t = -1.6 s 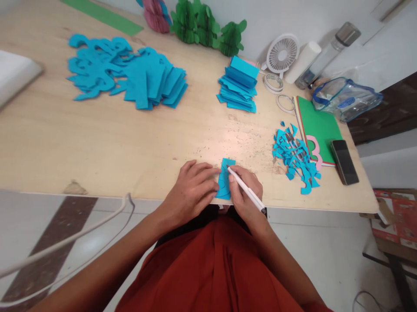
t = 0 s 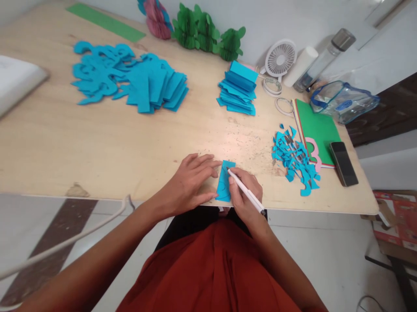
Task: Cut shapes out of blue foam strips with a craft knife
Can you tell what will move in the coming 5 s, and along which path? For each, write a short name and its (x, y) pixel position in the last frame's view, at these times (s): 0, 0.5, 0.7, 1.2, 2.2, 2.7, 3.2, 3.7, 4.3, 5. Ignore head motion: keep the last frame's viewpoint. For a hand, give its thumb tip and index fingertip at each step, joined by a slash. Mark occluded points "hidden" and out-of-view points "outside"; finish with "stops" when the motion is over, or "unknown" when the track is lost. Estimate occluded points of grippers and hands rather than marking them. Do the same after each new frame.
right hand: (234, 180)/(227, 172) (234, 179)/(227, 173) (234, 179)/(227, 173) (234, 179)/(227, 173) (231, 174)/(226, 173) (230, 175)/(223, 175) (231, 177)/(225, 176) (232, 178)/(227, 178) (233, 179)/(228, 178) (233, 179)/(229, 181)

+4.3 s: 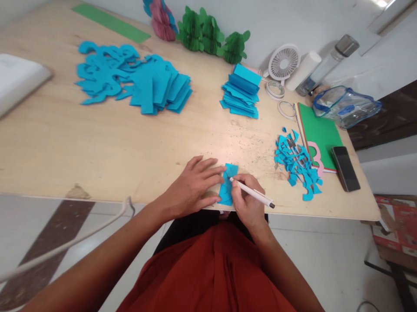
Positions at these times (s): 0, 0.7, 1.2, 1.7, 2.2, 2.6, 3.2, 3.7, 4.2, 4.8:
white pen-style craft knife: (251, 192) (252, 192) (251, 190) (249, 190) (250, 190) (259, 196) (250, 205) (248, 203) (248, 205) (250, 208)
right hand: (236, 183)/(231, 182) (236, 183)/(232, 185) (235, 182)/(230, 185) (233, 182)/(228, 185) (234, 182)/(229, 185) (241, 187)/(237, 185) (233, 194)/(228, 194) (231, 193)/(225, 194) (233, 194)/(227, 194) (235, 195)/(230, 195)

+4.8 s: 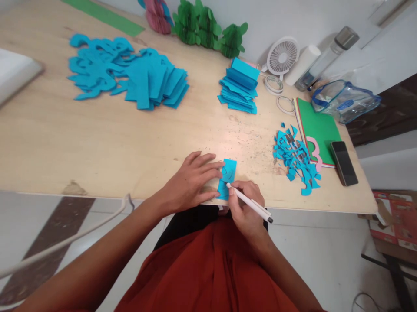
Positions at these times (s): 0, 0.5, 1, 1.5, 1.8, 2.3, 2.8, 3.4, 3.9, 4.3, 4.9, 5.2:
white pen-style craft knife: (249, 202) (250, 205) (250, 205) (250, 204) (249, 204) (246, 202) (252, 199) (249, 198) (251, 200) (261, 193) (246, 193) (246, 191)
left hand: (216, 191)/(224, 177) (217, 192)/(223, 177) (216, 192)/(223, 178) (217, 192)/(223, 177) (217, 192)/(223, 177) (216, 192)/(223, 177) (217, 192)/(223, 177) (216, 192)/(223, 177) (216, 192)/(224, 177) (218, 189)/(223, 177) (220, 183)/(221, 182) (220, 184)/(222, 182)
right hand: (234, 190)/(229, 190) (235, 192)/(230, 194) (234, 192)/(231, 196) (233, 193)/(230, 198) (232, 194)/(228, 199) (229, 193)/(224, 198) (234, 190)/(230, 195) (233, 187)/(229, 192) (233, 186)/(230, 187) (250, 178)/(243, 171) (241, 182)/(235, 172) (241, 183)/(236, 172)

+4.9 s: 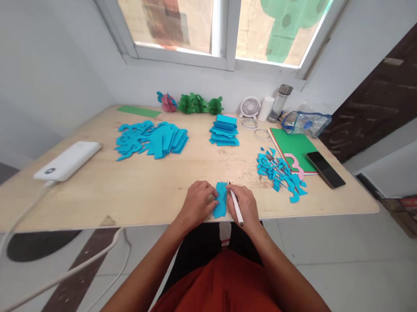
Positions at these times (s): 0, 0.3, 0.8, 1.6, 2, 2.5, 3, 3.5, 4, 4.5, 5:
white pen-style craft knife: (236, 205) (236, 204) (239, 207) (241, 204) (236, 200) (255, 200) (242, 192) (238, 190) stops
blue curved template piece: (221, 200) (221, 201) (222, 202) (228, 198) (229, 194) (229, 196) (225, 200) stops
left hand: (215, 202)/(215, 200) (215, 203)/(216, 201) (217, 203)/(217, 201) (214, 199)/(216, 200) (215, 201)/(217, 203) (219, 204)/(223, 206) (219, 206)/(224, 206) (217, 204)/(223, 201) stops
right hand: (229, 196)/(224, 189) (230, 197)/(225, 189) (226, 203)/(223, 194) (234, 197)/(231, 189) (234, 192)/(232, 185) (242, 190)/(237, 186) (226, 190)/(226, 190) (222, 189)/(222, 191) stops

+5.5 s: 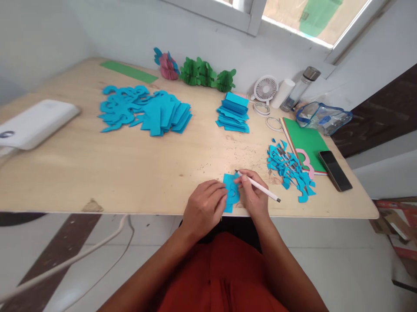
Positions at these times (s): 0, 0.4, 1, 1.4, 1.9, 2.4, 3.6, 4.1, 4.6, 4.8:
white pen-style craft knife: (259, 186) (259, 188) (248, 192) (250, 194) (251, 198) (251, 200) hidden hidden (254, 196) (257, 199)
blue rectangular strip: (229, 193) (226, 193) (227, 192) (223, 188) (197, 144) hidden (192, 139) stops
blue rectangular strip: hidden hidden hidden hidden hidden hidden hidden hidden (238, 124) (233, 140)
left hand: (223, 194)/(229, 194) (222, 181)/(225, 179) (221, 182)/(227, 177) (216, 176)/(223, 171) (190, 133)/(195, 124) (217, 137)/(219, 138) (232, 148)/(235, 148) (229, 125)/(231, 125) (225, 122)/(226, 127) (224, 144)/(224, 150)
right hand: (243, 177)/(238, 174) (249, 177)/(246, 170) (243, 185)/(239, 175) (244, 185)/(241, 176) stops

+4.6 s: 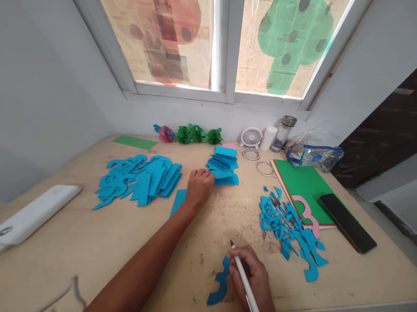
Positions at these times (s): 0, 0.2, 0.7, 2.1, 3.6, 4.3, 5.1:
white pen-style craft knife: (245, 282) (248, 288) (254, 269) (228, 292) (227, 289) stops
blue curved template piece: (221, 283) (221, 283) (231, 261) (230, 245) stops
blue rectangular strip: (225, 179) (219, 202) (206, 232) (200, 267) stops
left hand: (212, 180)/(213, 185) (209, 209)/(211, 214) (191, 249)/(197, 248) outside/(210, 292) outside/(211, 279) stops
right hand: (231, 265)/(228, 258) (234, 265)/(230, 257) (241, 248)/(240, 240) (218, 266)/(214, 259) stops

